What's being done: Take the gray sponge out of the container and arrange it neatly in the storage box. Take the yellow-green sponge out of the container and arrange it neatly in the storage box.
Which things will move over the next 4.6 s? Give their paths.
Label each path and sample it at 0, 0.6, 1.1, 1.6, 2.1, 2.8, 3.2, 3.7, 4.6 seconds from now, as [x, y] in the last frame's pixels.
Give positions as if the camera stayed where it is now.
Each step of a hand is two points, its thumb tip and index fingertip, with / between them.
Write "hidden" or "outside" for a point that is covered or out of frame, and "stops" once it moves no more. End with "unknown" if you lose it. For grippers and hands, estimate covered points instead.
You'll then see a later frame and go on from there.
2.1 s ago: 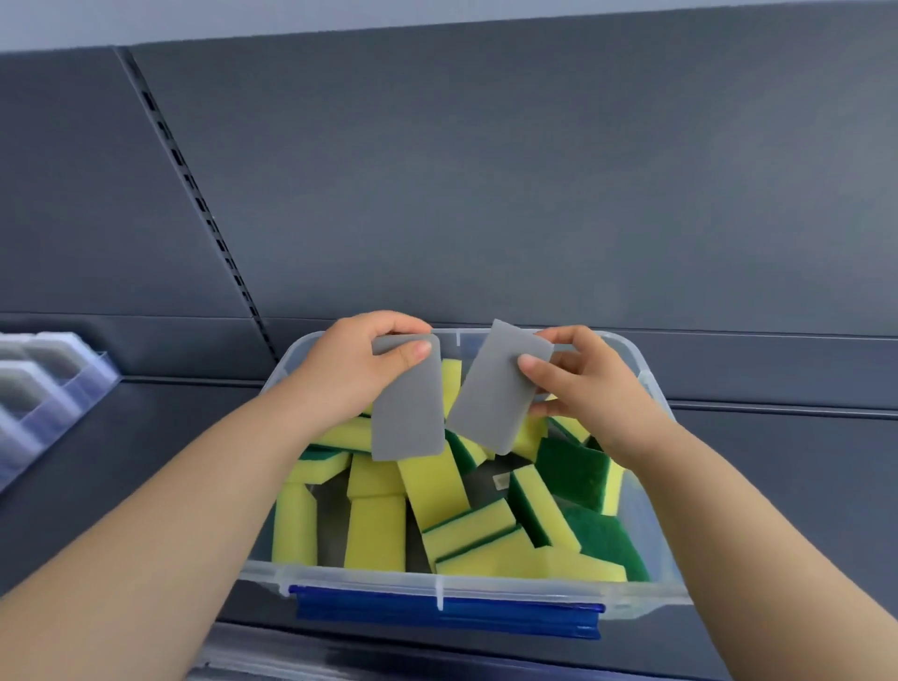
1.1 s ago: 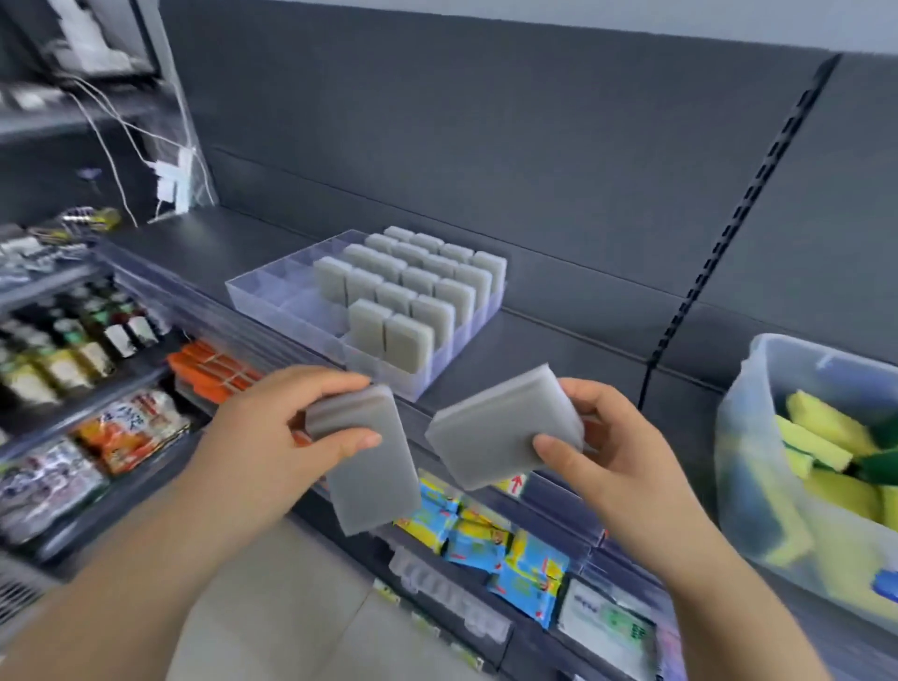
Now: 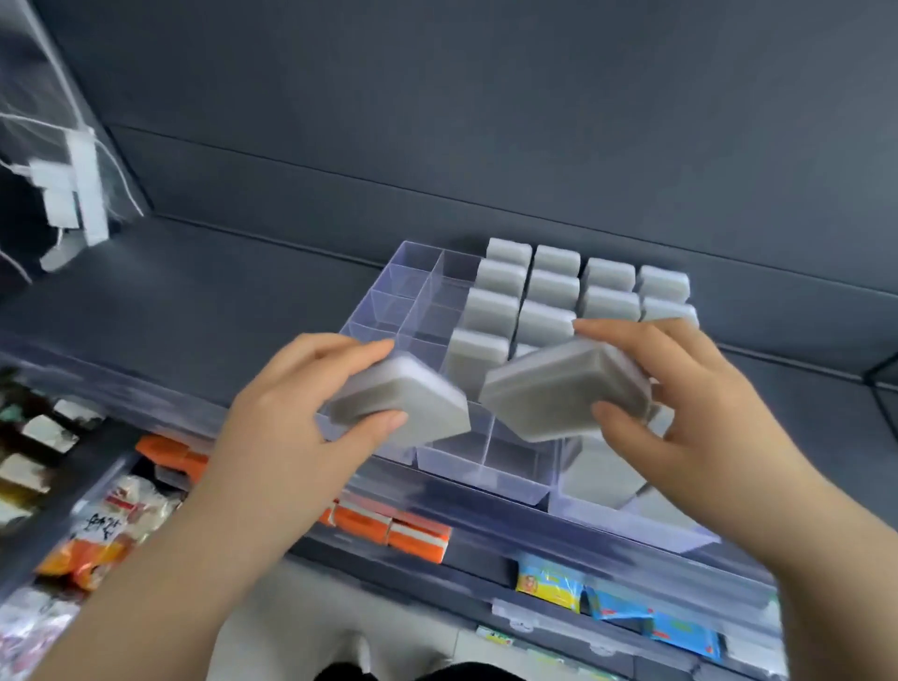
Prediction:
gray sponge: [403, 402] [408, 351] [426, 353] [437, 371] [456, 396] [467, 416] [467, 415] [462, 411] hidden
gray sponge: [564, 389] [522, 402] [525, 412] [516, 428] [517, 429] [518, 430] [516, 429] [508, 422] [599, 514]
left hand: [406, 421]/[395, 347] [397, 364]/[415, 307] [427, 363]/[439, 301] [439, 376]/[461, 325] [465, 393]/[490, 350] [481, 408]/[506, 370] [483, 408]/[504, 370] [469, 400]/[505, 361] outside
right hand: [591, 408]/[568, 325] [578, 439]/[546, 364] [577, 445]/[543, 374] [552, 487]/[519, 406] [556, 453]/[509, 384] [558, 434]/[510, 370] [550, 431]/[510, 368] [531, 426]/[522, 360] outside

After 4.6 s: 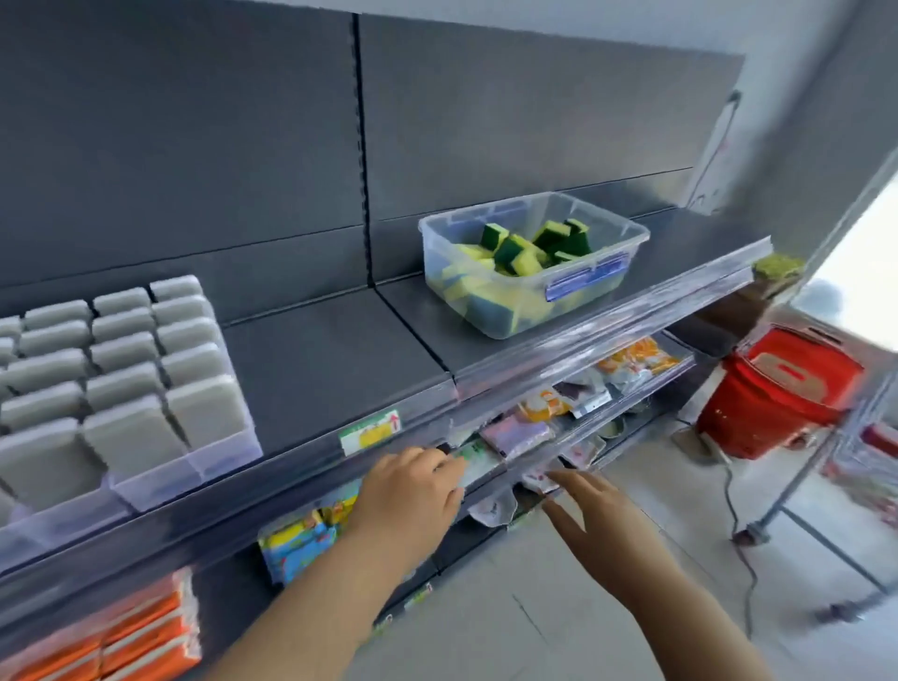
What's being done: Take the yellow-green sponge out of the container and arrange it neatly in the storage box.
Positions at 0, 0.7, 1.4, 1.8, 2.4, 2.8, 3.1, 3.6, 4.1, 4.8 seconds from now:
yellow-green sponge: hidden hidden [612, 199] [551, 230] [585, 190] [586, 200] [595, 186] [582, 197] [540, 247] [193, 244]
yellow-green sponge: hidden [496, 236] [496, 236] [496, 236] [498, 235] [503, 244] [531, 192] [538, 233] [451, 361] outside
left hand: [457, 492]/[456, 489] [608, 274]/[600, 267] [567, 221]/[550, 223] [566, 215]/[548, 217] [517, 210]/[503, 214] [510, 215]/[505, 209] [556, 181]/[546, 153] [573, 221]/[564, 196] [501, 346]/[476, 320] [7, 407]/outside
right hand: [543, 495]/[540, 464] [673, 299]/[665, 278] [601, 197]/[587, 190] [562, 231]/[543, 232] [584, 190]/[573, 176] [586, 198]/[581, 186] [597, 186]/[590, 170] [588, 206]/[582, 189] [544, 265]/[551, 235] [217, 252]/[218, 220]

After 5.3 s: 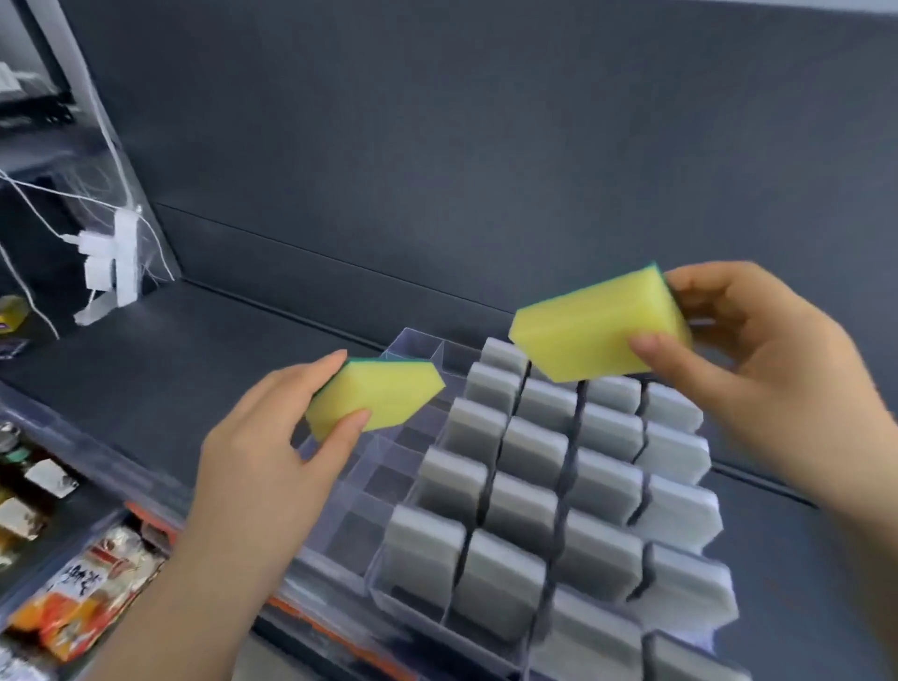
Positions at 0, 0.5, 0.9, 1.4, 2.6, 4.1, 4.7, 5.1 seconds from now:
yellow-green sponge: [599, 327] [411, 297] [403, 317] [401, 334] [415, 319] [415, 319] hidden hidden
yellow-green sponge: [373, 395] [284, 311] [277, 306] [283, 302] [386, 322] [289, 378] hidden hidden
left hand: [360, 422]/[349, 355] [268, 328]/[272, 284] [262, 322]/[272, 283] [274, 315]/[285, 282] [400, 308]/[409, 305] [531, 595]/[588, 528] outside unknown
right hand: [638, 347]/[642, 294] [416, 288]/[431, 258] [410, 310]/[424, 287] [418, 342]/[422, 329] [419, 337]/[424, 306] [624, 630]/[710, 539] unknown

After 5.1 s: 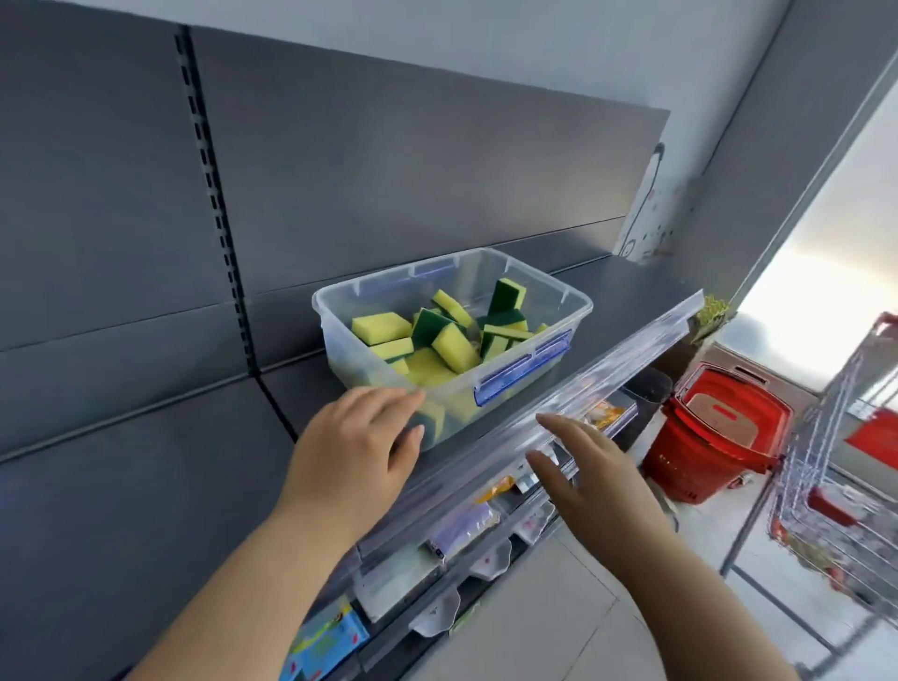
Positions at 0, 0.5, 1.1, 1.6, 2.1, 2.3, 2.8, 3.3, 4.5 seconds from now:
yellow-green sponge: [431, 326] [431, 326] [444, 333] [505, 277] [520, 299] [519, 302] [521, 275] [525, 263] hidden
yellow-green sponge: [455, 348] [455, 348] [455, 348] [466, 345] [462, 343] [466, 329] [483, 272] [488, 271] hidden
left hand: [414, 428]/[415, 398] [446, 310]/[440, 297] [466, 308]/[452, 306] [466, 323]/[449, 312] [474, 339]/[449, 302] [479, 321]/[458, 283] [483, 270]/[485, 237] [501, 278]/[500, 236] unknown
right hand: [529, 450]/[532, 403] [547, 275]/[540, 257] [424, 321]/[404, 312] [503, 274]/[487, 252] [518, 310]/[494, 287] [529, 296]/[494, 281] [516, 268]/[512, 257] [526, 269]/[518, 246] outside

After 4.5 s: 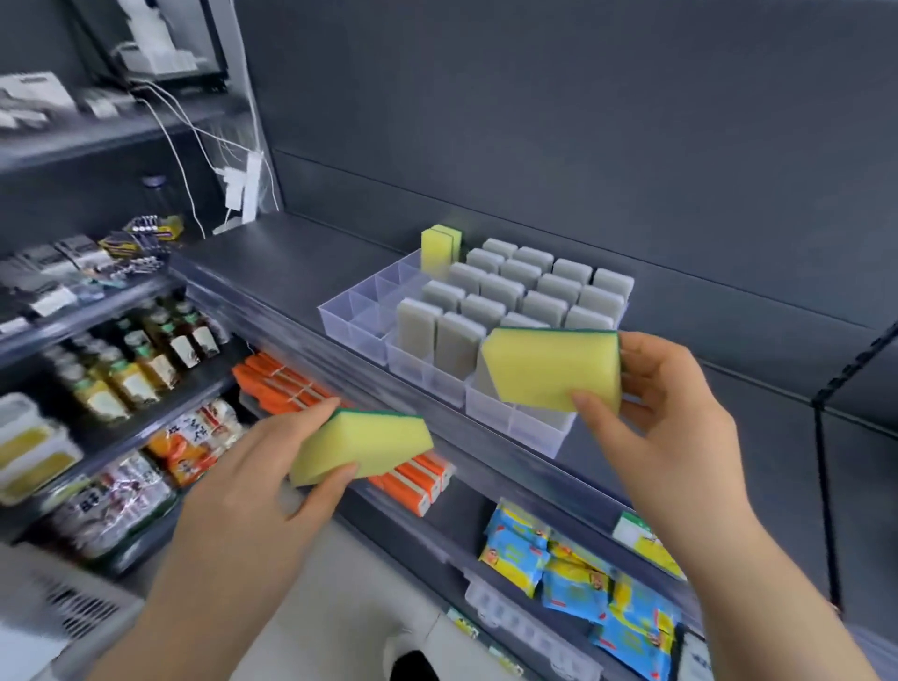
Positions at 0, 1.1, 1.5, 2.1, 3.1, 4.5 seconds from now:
yellow-green sponge: [553, 369] [383, 194] [389, 162] [455, 208] [454, 229] [454, 229]
yellow-green sponge: [362, 444] [332, 196] [343, 189] [339, 183] [385, 164] [429, 221]
left hand: [349, 478]/[341, 405] [326, 210]/[341, 187] [344, 206]/[355, 180] [335, 208]/[350, 182] [388, 189]/[402, 159] [453, 205]/[464, 208]
right hand: [569, 401]/[601, 356] [400, 228]/[399, 190] [408, 188]/[414, 155] [480, 209]/[475, 193] [469, 194]/[479, 181] [472, 218]/[485, 205]

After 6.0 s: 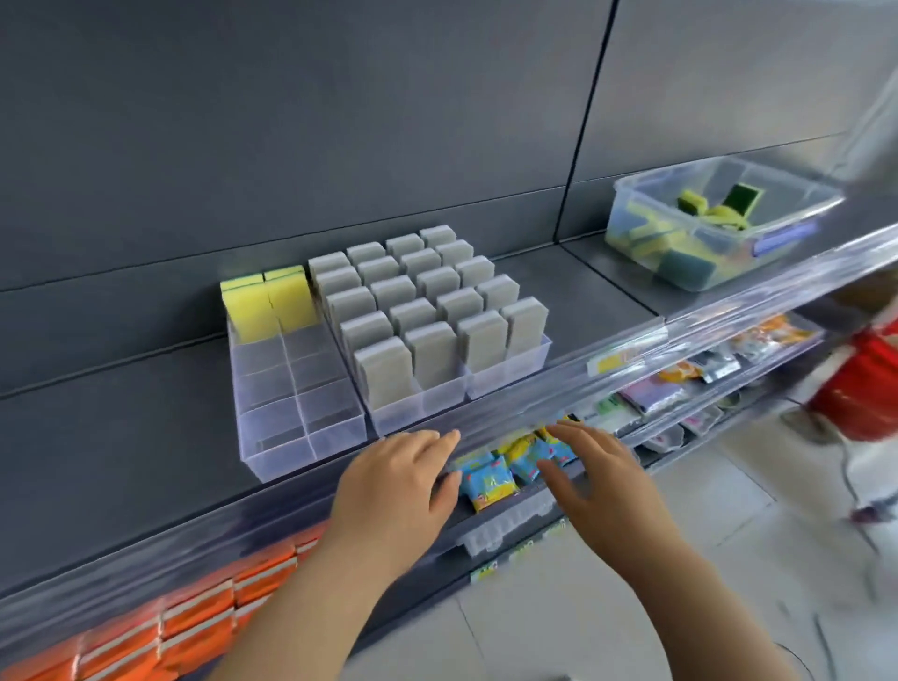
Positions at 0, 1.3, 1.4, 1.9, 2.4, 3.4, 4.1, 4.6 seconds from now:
yellow-green sponge: hidden [702, 208] [702, 208] [702, 208] [706, 204] [804, 169] [777, 187] [786, 182]
yellow-green sponge: hidden [738, 219] [738, 219] [738, 219] [738, 219] [753, 196] [755, 187] [786, 173]
left hand: [455, 472]/[453, 444] [817, 188]/[804, 178] [811, 184]/[798, 175] [759, 174]/[735, 173] [790, 184]/[765, 181] [751, 206]/[746, 192] [763, 195]/[756, 178] [808, 178]/[776, 168]
right hand: [539, 462]/[542, 423] outside/[897, 200] [892, 211]/[889, 196] [773, 158]/[758, 147] [717, 206]/[689, 195] [813, 167]/[814, 151] [789, 172]/[776, 161] [798, 172]/[785, 158]

